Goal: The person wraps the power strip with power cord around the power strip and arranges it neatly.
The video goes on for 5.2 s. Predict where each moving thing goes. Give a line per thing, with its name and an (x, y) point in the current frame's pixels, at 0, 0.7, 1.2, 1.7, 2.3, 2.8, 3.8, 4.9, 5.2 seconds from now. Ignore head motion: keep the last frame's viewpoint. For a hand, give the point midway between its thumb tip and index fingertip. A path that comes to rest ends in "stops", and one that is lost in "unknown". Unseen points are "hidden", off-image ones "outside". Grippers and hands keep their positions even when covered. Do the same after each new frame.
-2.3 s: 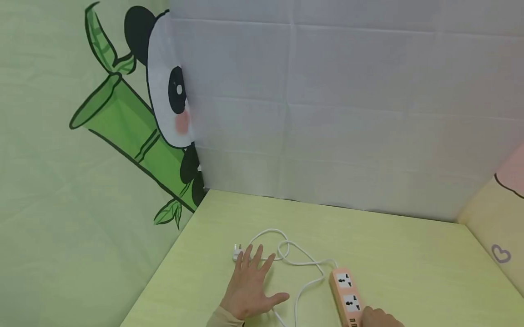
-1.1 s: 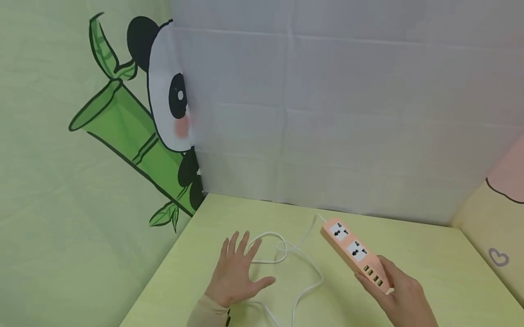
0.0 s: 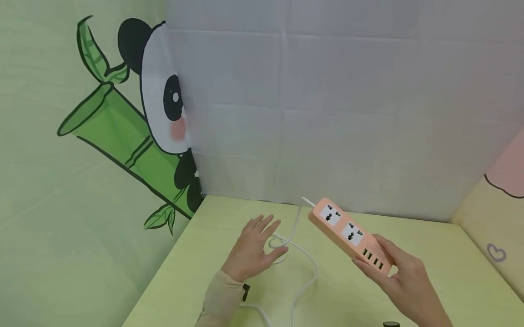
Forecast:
peach power strip with white cord: (351, 236) (347, 239) (347, 239) (348, 237) (349, 233) (359, 229) (371, 228) (371, 231) (366, 232)
left hand: (276, 234) (278, 259) (269, 266) (272, 264) (275, 263) (274, 261) (267, 252) (258, 245) (259, 248)
right hand: (352, 252) (347, 255) (346, 254) (348, 249) (349, 246) (358, 242) (369, 244) (369, 246) (363, 247)

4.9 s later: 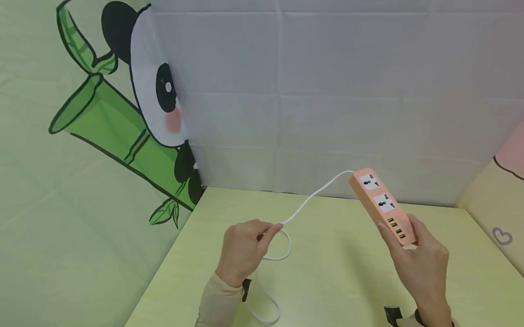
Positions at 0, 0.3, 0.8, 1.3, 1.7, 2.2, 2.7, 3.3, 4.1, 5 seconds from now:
peach power strip with white cord: (382, 206) (377, 208) (366, 212) (345, 235) (341, 245) (340, 253) (346, 248) (347, 235) (372, 215) (370, 207)
left hand: (271, 231) (273, 234) (287, 246) (292, 248) (285, 232) (279, 224) (285, 226) (289, 237) (296, 238) (296, 249)
right hand: (382, 221) (376, 223) (366, 228) (350, 242) (344, 251) (345, 257) (353, 254) (355, 243) (379, 225) (374, 219)

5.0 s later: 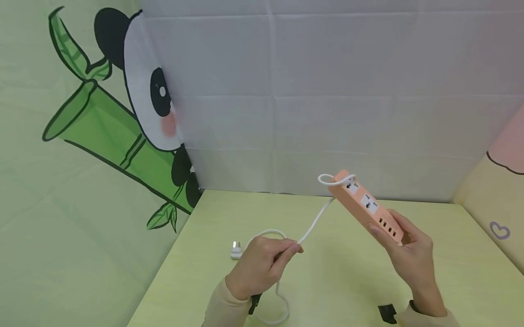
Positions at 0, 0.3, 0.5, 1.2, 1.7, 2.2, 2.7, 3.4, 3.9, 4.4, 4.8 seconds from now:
peach power strip with white cord: (366, 207) (363, 207) (363, 207) (372, 200) (378, 193) (381, 190) (383, 191) (376, 199) (361, 211) (353, 222) (347, 234)
left hand: (293, 250) (290, 250) (290, 250) (287, 251) (291, 234) (289, 223) (279, 219) (273, 224) (263, 222) stops
right hand: (370, 218) (367, 218) (367, 218) (374, 213) (381, 206) (383, 203) (385, 203) (378, 211) (366, 220) (358, 229) (352, 238)

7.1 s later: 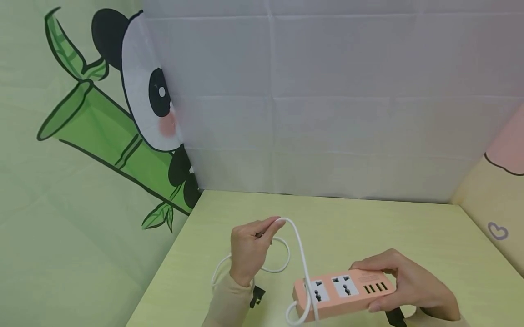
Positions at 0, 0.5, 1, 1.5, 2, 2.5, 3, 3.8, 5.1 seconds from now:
peach power strip with white cord: (344, 292) (349, 284) (357, 264) (361, 246) (357, 235) (356, 227) (361, 224) (374, 211) (381, 207)
left hand: (275, 221) (287, 230) (293, 238) (298, 252) (297, 254) (293, 248) (290, 245) (296, 246) (293, 252)
right hand: (351, 290) (356, 279) (363, 261) (367, 247) (362, 239) (361, 233) (367, 230) (378, 221) (385, 218)

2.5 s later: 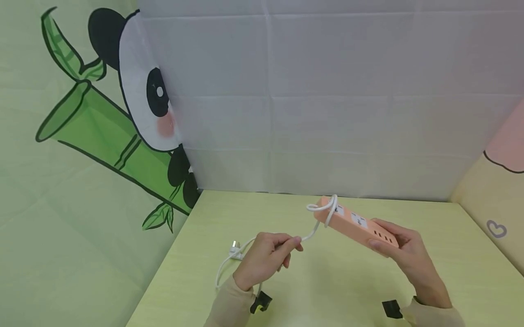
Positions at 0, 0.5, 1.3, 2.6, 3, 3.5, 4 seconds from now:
peach power strip with white cord: (356, 224) (361, 221) (374, 208) (381, 203) (374, 207) (363, 208) (366, 207)
right hand: (362, 229) (367, 227) (378, 217) (386, 214) (380, 218) (369, 219) (372, 215)

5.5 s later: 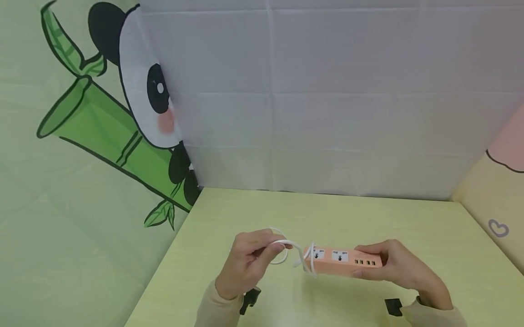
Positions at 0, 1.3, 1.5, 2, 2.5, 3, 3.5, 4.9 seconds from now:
peach power strip with white cord: (342, 261) (344, 287) (345, 289) (355, 285) (359, 283) (360, 273) (359, 256) (378, 208)
left hand: (279, 246) (279, 220) (283, 221) (294, 225) (302, 230) (302, 239) (298, 246) (303, 260)
right hand: (346, 260) (351, 284) (353, 285) (361, 279) (364, 272) (367, 265) (364, 251) (382, 214)

